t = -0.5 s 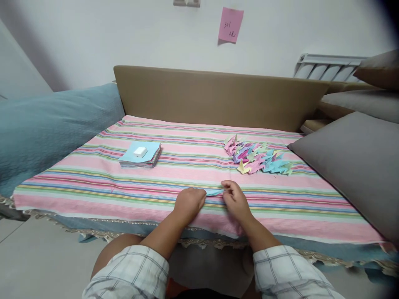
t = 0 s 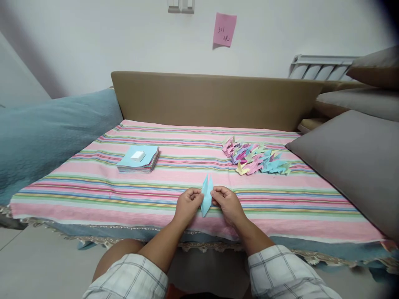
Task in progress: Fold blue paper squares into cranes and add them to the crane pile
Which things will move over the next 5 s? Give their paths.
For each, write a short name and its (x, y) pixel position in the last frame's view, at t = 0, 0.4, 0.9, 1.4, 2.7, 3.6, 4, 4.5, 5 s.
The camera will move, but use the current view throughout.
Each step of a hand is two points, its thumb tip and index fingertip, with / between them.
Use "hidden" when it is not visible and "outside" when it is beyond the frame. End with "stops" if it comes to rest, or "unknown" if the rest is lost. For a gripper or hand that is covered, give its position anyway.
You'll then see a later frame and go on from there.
light blue origami paper crane: (206, 196) (206, 198) (205, 197) (207, 199) (208, 200) (206, 202) (206, 202) (205, 205) (206, 208)
right hand: (211, 191)/(210, 191) (208, 195)/(211, 188) (207, 196)/(210, 195) (209, 194)/(213, 193) (211, 194)/(209, 198) (208, 195)/(210, 195) (208, 195)/(206, 193) (206, 198)/(205, 199) (206, 197)/(208, 202)

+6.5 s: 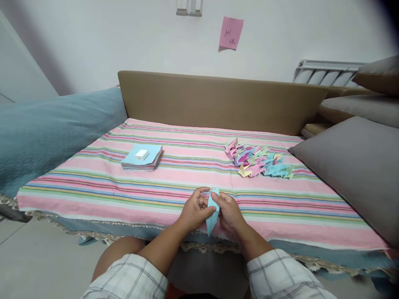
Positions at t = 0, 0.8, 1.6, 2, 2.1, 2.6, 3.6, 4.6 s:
light blue origami paper crane: (213, 208) (213, 204) (204, 199) (206, 200) (207, 201) (206, 197) (206, 191) (202, 192)
left hand: (217, 209)/(210, 190) (213, 205)/(212, 200) (206, 195)/(201, 194) (204, 195)/(201, 194) (204, 195)/(203, 194) (206, 209)/(204, 194) (205, 194)/(198, 187) (205, 196)/(200, 194)
right hand: (213, 194)/(214, 201) (214, 190)/(217, 200) (208, 199)/(214, 195) (209, 197)/(209, 193) (211, 196)/(208, 192) (210, 203)/(207, 199) (209, 194)/(212, 190) (207, 197)/(210, 196)

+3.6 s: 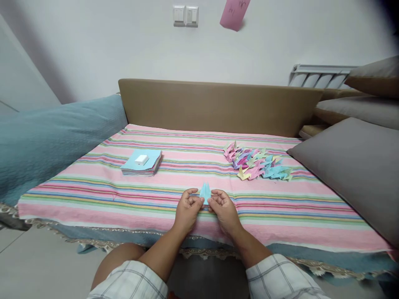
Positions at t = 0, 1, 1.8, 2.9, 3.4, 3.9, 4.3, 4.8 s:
light blue origami paper crane: (205, 195) (201, 196) (206, 196) (207, 195) (205, 198) (207, 198) (204, 201) (204, 206)
left hand: (205, 198)/(197, 191) (205, 200)/(199, 198) (204, 201)/(203, 197) (204, 200)/(202, 198) (204, 202)/(201, 200) (207, 205)/(199, 193) (206, 209)/(204, 201) (198, 206)/(204, 203)
right hand: (208, 198)/(211, 194) (206, 201)/(210, 200) (208, 200)/(208, 197) (211, 200)/(212, 194) (209, 202)/(206, 197) (207, 203)/(208, 201) (207, 208)/(205, 199) (208, 214)/(211, 201)

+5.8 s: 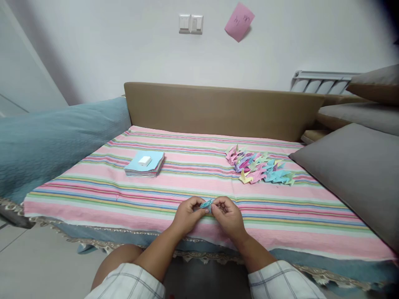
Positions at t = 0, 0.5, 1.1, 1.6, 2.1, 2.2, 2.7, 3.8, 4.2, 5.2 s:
light blue origami paper crane: (207, 204) (208, 210) (207, 211) (207, 213) (209, 216) (209, 215) (211, 217) (207, 209) (205, 204) (202, 203)
left hand: (209, 210)/(206, 207) (208, 216)/(210, 209) (207, 218)/(211, 211) (209, 221)/(212, 213) (208, 223)/(212, 215) (208, 223)/(212, 216) (209, 224)/(214, 217) (212, 212)/(209, 209) (209, 206)/(206, 203) (207, 204)/(205, 202)
right hand: (213, 205)/(213, 206) (217, 209)/(211, 197) (213, 215)/(209, 202) (212, 223)/(208, 209) (211, 225)/(210, 212) (211, 225)/(211, 212) (213, 226)/(210, 213) (212, 209)/(210, 210) (212, 207)/(209, 206) (207, 208)/(205, 206)

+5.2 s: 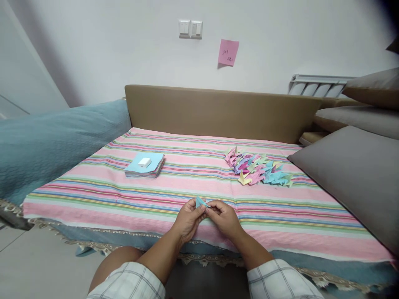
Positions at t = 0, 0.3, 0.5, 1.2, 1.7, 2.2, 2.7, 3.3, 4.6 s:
light blue origami paper crane: (201, 204) (199, 204) (201, 205) (208, 203) (208, 198) (205, 203) stops
left hand: (206, 206)/(204, 204) (206, 205)/(204, 205) (205, 204)/(204, 203) (208, 208)/(201, 195) (205, 204)/(198, 203) (203, 202)/(204, 206) (205, 207)/(206, 208) (204, 201)/(200, 202) (202, 198)/(205, 200)
right hand: (206, 209)/(204, 207) (204, 212)/(204, 211) (204, 209)/(205, 209) (210, 203)/(210, 208) (209, 202)/(209, 201) (209, 204)/(208, 205) (210, 201)/(212, 201) (208, 202)/(209, 202) (211, 198)/(209, 199)

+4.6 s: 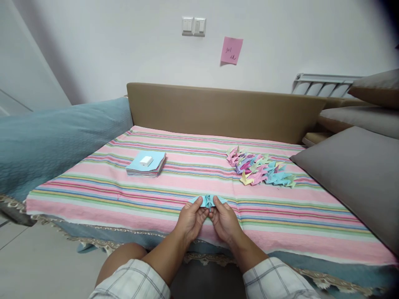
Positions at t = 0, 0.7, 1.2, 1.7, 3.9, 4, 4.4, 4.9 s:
light blue origami paper crane: (208, 201) (207, 199) (208, 197) (204, 191) hidden hidden (250, 151) (250, 151)
left hand: (204, 197)/(207, 200) (200, 195)/(204, 197) (197, 195)/(199, 197) (195, 194)/(196, 198) unknown
right hand: (213, 197)/(211, 199) (215, 194)/(213, 197) (219, 194)/(220, 194) (214, 200)/(216, 197) unknown

